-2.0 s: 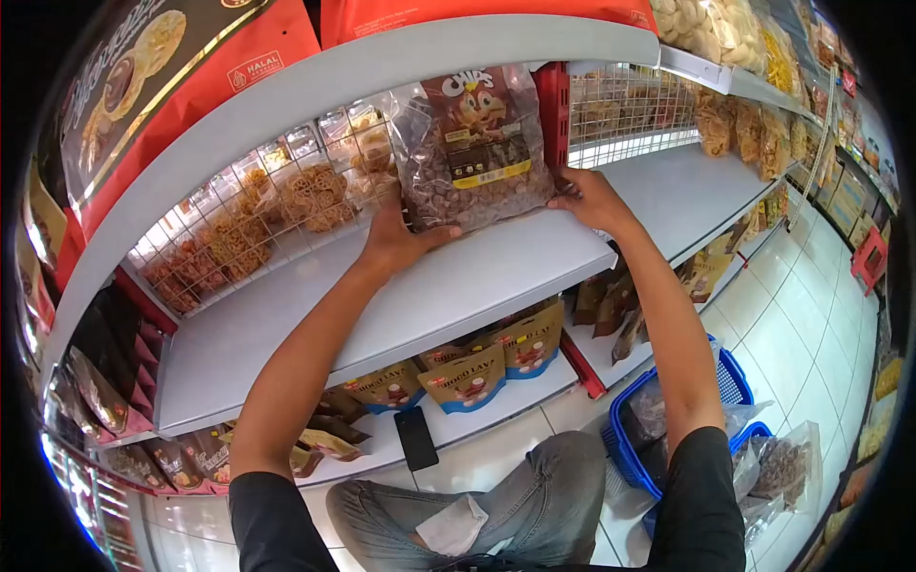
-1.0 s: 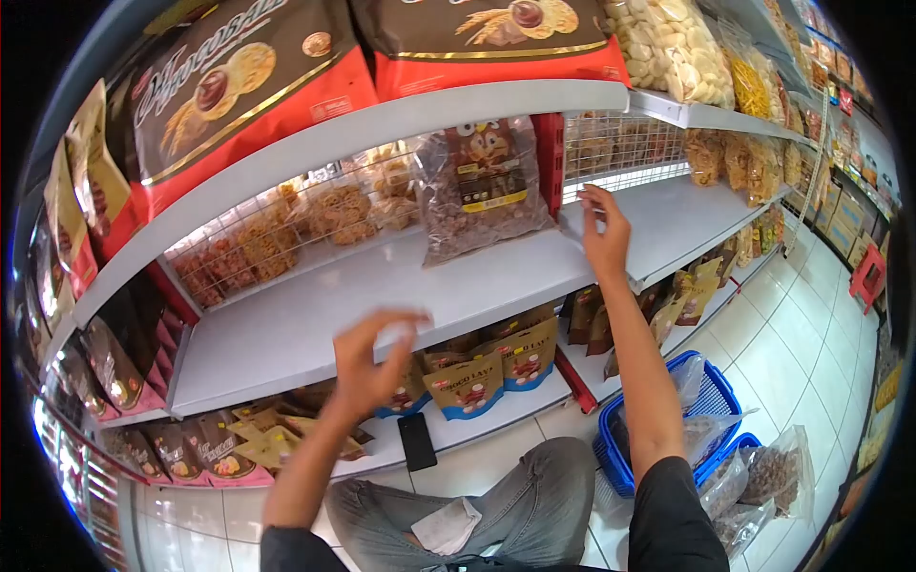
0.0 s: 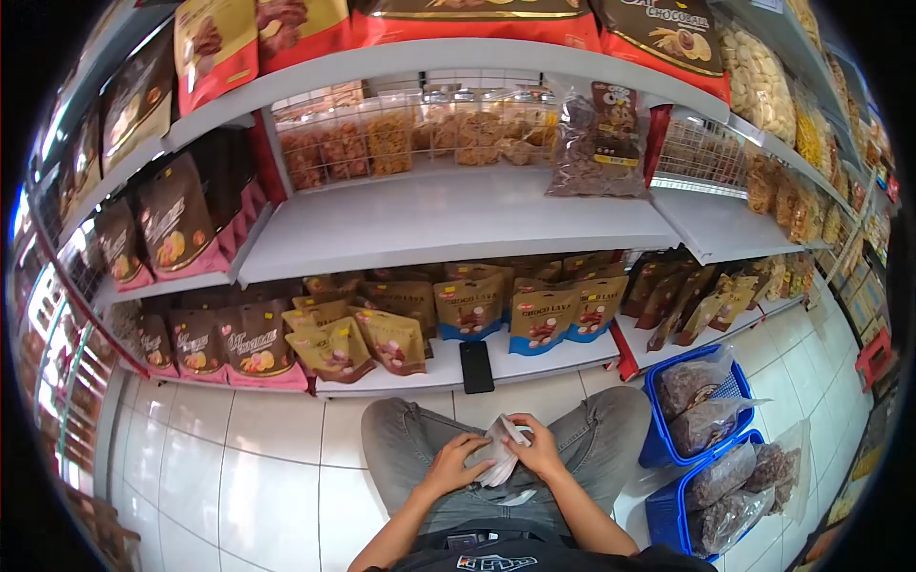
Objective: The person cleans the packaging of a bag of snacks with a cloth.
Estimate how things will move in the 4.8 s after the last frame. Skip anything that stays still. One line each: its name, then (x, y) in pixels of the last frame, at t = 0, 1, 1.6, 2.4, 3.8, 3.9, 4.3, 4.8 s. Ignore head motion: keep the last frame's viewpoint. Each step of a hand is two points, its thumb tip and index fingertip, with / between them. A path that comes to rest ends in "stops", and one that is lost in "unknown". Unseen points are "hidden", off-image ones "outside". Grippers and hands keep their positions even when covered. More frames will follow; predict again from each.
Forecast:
white cleaning cloth: (497, 450) (496, 389) (518, 374) (643, 437) (600, 416) stops
clear bag of Choco Chips cereal: (708, 423) (708, 423) (708, 423) (708, 423) (709, 342) (709, 324) (582, 355) (511, 408)
left hand: (492, 462)/(488, 441) (457, 384)/(463, 383) (523, 395)/(511, 371) (611, 409)/(612, 405) (529, 423)/(536, 413) (535, 423)/(538, 400) (547, 444)/(501, 362) (497, 424)/(465, 379)
right hand: (505, 441)/(509, 418) (528, 397)/(533, 354) (510, 404)/(506, 396) (658, 447)/(667, 416) (764, 313)/(758, 302) (772, 294)/(766, 283) (654, 329)/(653, 311) (548, 385)/(539, 373)

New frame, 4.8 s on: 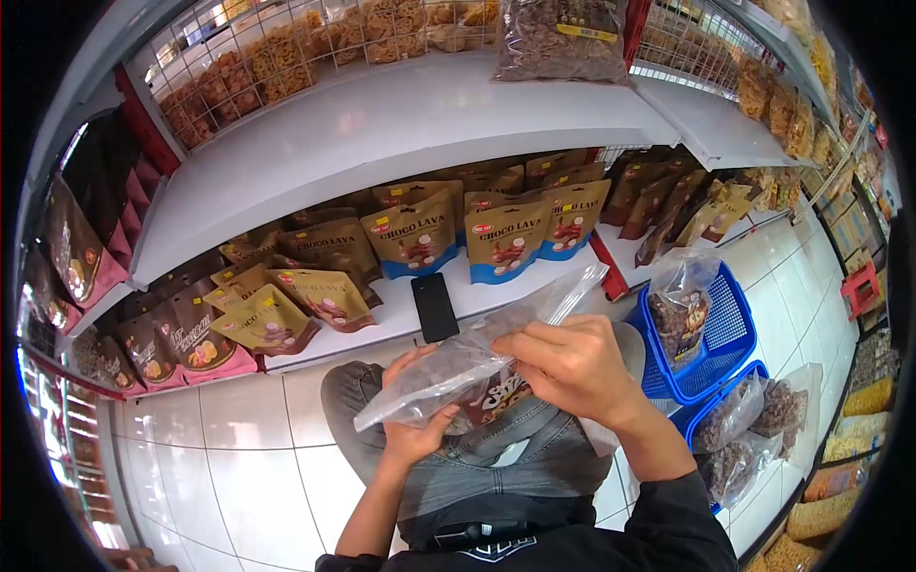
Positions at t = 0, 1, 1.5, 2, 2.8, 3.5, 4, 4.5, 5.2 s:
white cleaning cloth: (601, 435) (601, 435) (601, 435) (601, 435) (601, 358) (337, 387) (287, 339) (336, 431) (381, 433)
clear bag of Choco Chips cereal: (479, 372) (455, 365) (445, 366) (446, 358) (446, 356) (427, 347) (441, 354) (431, 355) (435, 361)
left hand: (461, 409)/(411, 349) (360, 358)/(378, 336) (340, 350)/(369, 324) (325, 292)/(358, 286) (330, 287)/(378, 284) (316, 281)/(376, 274) (318, 290)/(360, 278) (314, 288)/(375, 279) (313, 289)/(373, 276)
right hand: (524, 360)/(508, 348) (540, 275)/(545, 265) (520, 265)/(522, 266) (571, 297)/(579, 267) (616, 368)/(627, 337) (401, 416)/(359, 388) (373, 363)/(333, 325) (417, 449)/(382, 435) (438, 461)/(404, 432)

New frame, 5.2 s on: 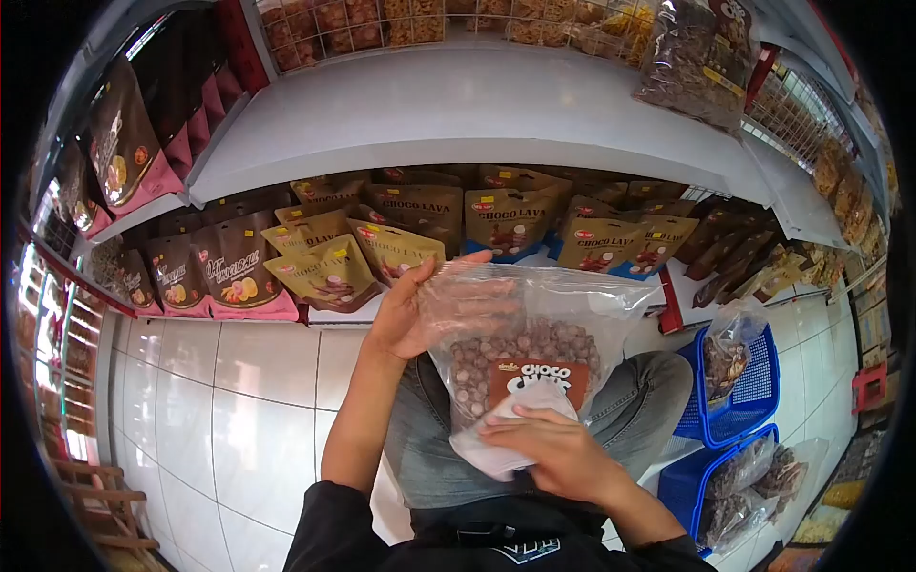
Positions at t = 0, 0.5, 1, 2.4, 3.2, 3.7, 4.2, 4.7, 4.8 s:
white cleaning cloth: (511, 432) (668, 340) (686, 349) (618, 404) (710, 332) (599, 393) (698, 360) (600, 398) (614, 397)
clear bag of Choco Chips cereal: (527, 357) (535, 358) (534, 372) (539, 358) (539, 361) (538, 349) stops
left hand: (428, 254)/(490, 256) (421, 264)/(481, 263) (612, 316)/(576, 302) (606, 288)/(598, 304) (596, 281)/(576, 297) (591, 271)/(581, 284) (629, 291)/(605, 286) (628, 277)/(593, 282) (628, 274)/(592, 278)
right hand: (519, 462)/(495, 428) (670, 312)/(641, 304) (685, 329)/(656, 310) (602, 437)/(581, 411) (647, 359)/(657, 324) (578, 419)/(566, 398) (667, 370)/(667, 349) (575, 419)/(575, 402) (596, 415)/(593, 402)

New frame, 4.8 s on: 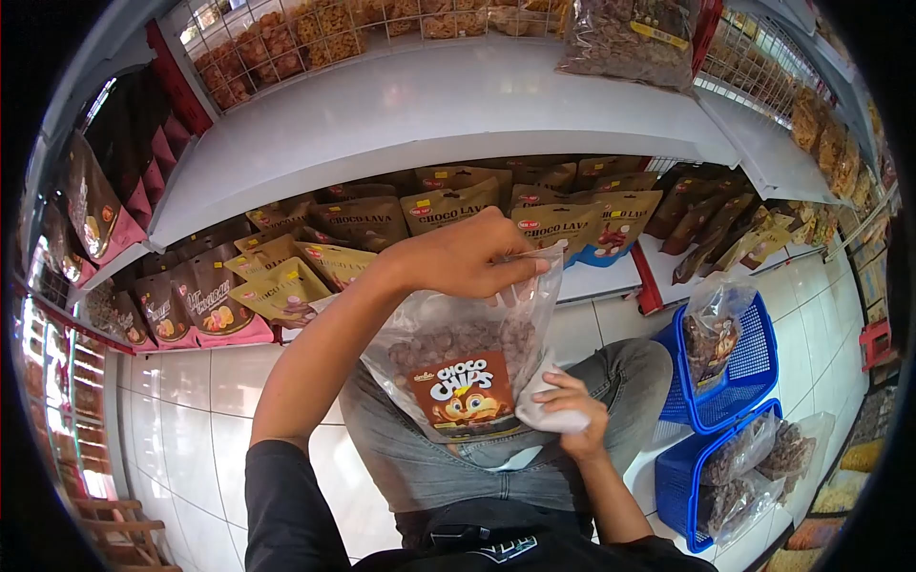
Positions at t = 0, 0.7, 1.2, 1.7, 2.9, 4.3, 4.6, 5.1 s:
white cleaning cloth: (548, 400) (565, 329) (510, 346) (469, 430) (487, 452) (535, 342) (533, 389) (590, 401)
clear bag of Choco Chips cereal: (461, 355) (453, 349) (459, 345) (457, 344) (459, 341) (458, 336) (466, 343) (474, 347)
left hand: (545, 266)/(512, 274) (381, 401)/(359, 352) (405, 383)/(414, 346) (400, 377)/(412, 346) (402, 376)/(411, 342) (419, 385)/(414, 348) (426, 380)/(423, 345) (424, 397)/(421, 353)
right hand: (548, 416)/(543, 402) (562, 334)/(543, 322) (510, 363)/(507, 324) (467, 450)/(436, 435) (487, 475)/(471, 465) (542, 367)/(527, 327) (544, 409)/(524, 378) (597, 408)/(592, 385)

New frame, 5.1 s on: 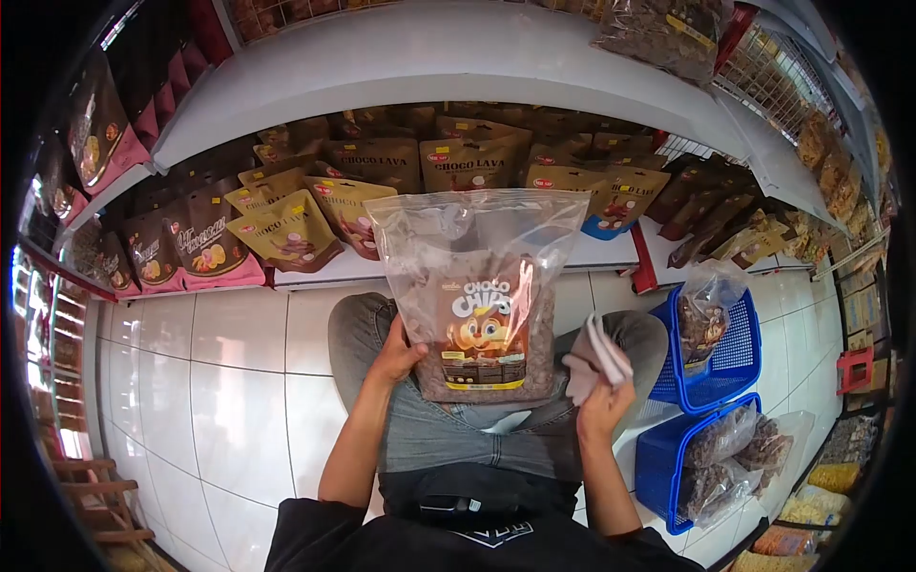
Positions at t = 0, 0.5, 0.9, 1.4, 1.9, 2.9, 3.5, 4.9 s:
white cleaning cloth: (595, 357) (590, 335) (581, 354) (530, 310) (497, 307) (511, 329) (465, 394) (525, 409)
clear bag of Choco Chips cereal: (479, 297) (510, 289) (509, 283) (512, 269) (503, 270) (494, 280) (493, 291) (492, 297)
left hand: (426, 344)/(422, 301) (453, 329)/(455, 291) (448, 306)/(459, 284) (453, 280)/(469, 266) (423, 277)/(470, 273) (419, 294)/(455, 288) (424, 304)/(455, 305) (430, 298)/(459, 293)
right hand: (602, 364)/(598, 342) (586, 338)/(580, 320) (583, 362)/(580, 341) (529, 346)/(499, 297) (490, 342)/(468, 308) (508, 353)/(480, 326) (460, 417)/(436, 400) (526, 437)/(514, 423)

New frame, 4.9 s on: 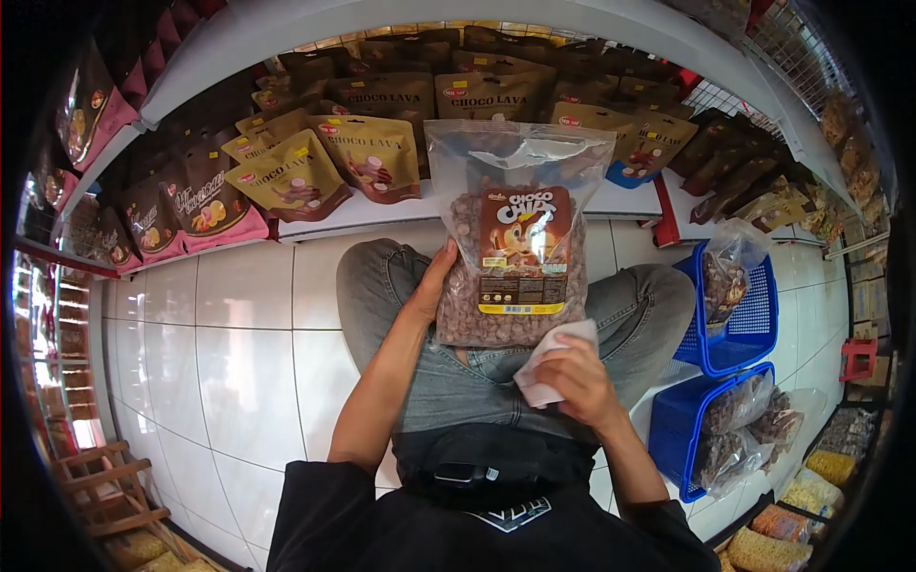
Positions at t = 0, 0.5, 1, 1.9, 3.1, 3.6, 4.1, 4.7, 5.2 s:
white cleaning cloth: (552, 363) (503, 307) (528, 355) (620, 248) (578, 254) (573, 327) (478, 341) (600, 313) (571, 296)
right hand: (552, 394)/(540, 378) (501, 332)/(467, 310) (530, 378)/(510, 368) (626, 242)/(618, 218) (587, 282)/(576, 240) (572, 348)/(564, 327) (476, 368)/(449, 347) (605, 326)/(607, 308) (576, 318)/(561, 285)

